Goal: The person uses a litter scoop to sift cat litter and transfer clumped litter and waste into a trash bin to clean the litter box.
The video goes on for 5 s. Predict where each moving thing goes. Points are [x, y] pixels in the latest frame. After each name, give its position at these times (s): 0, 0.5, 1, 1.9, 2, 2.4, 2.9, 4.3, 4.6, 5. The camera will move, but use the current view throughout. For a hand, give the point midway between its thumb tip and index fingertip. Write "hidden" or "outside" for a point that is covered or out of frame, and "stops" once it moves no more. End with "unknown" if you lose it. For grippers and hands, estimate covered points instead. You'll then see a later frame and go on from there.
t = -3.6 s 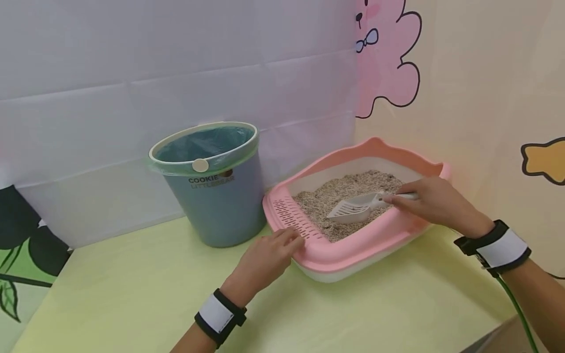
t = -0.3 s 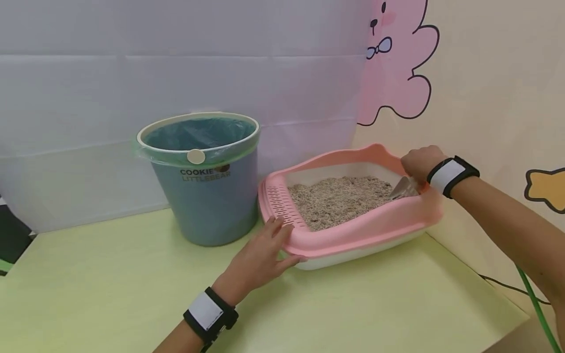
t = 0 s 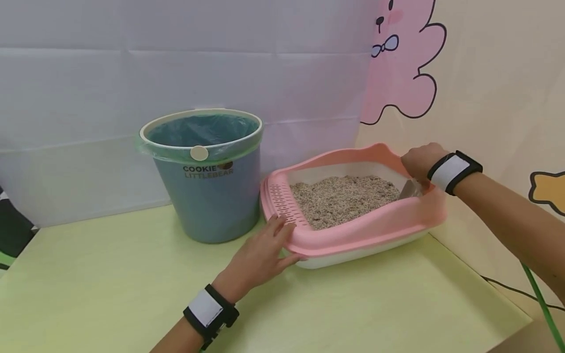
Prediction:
white slotted litter scoop: [410, 189] [385, 202] [369, 209] [339, 215] [338, 215] [331, 216] [327, 219] [334, 172] [330, 158] [327, 136]
right hand: [413, 178] [394, 197] [379, 203] [343, 210] [342, 210] [336, 212] [329, 216] [342, 177] [337, 166] [333, 146]

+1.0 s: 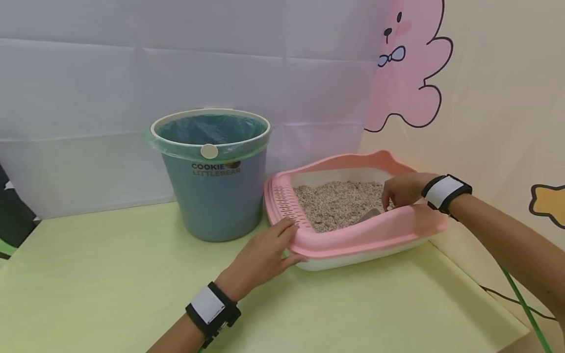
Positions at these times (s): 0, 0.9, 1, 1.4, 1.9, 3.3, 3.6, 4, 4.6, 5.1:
white slotted litter scoop: [372, 214] [342, 218] [341, 218] [334, 220] [329, 222] [338, 176] [335, 162] [332, 141] [332, 135] [353, 171]
right hand: [381, 209] [345, 214] [344, 214] [338, 216] [331, 220] [345, 182] [341, 171] [338, 151] [344, 144] [364, 166]

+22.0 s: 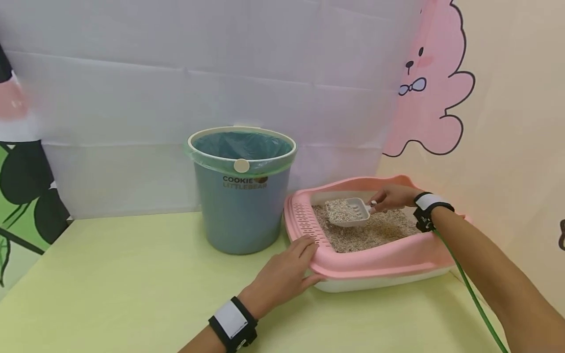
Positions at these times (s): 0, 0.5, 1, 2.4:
white slotted litter scoop: [351, 211] [363, 188] [361, 176] [366, 189]
right hand: [359, 210] [372, 195] [368, 186] [378, 191]

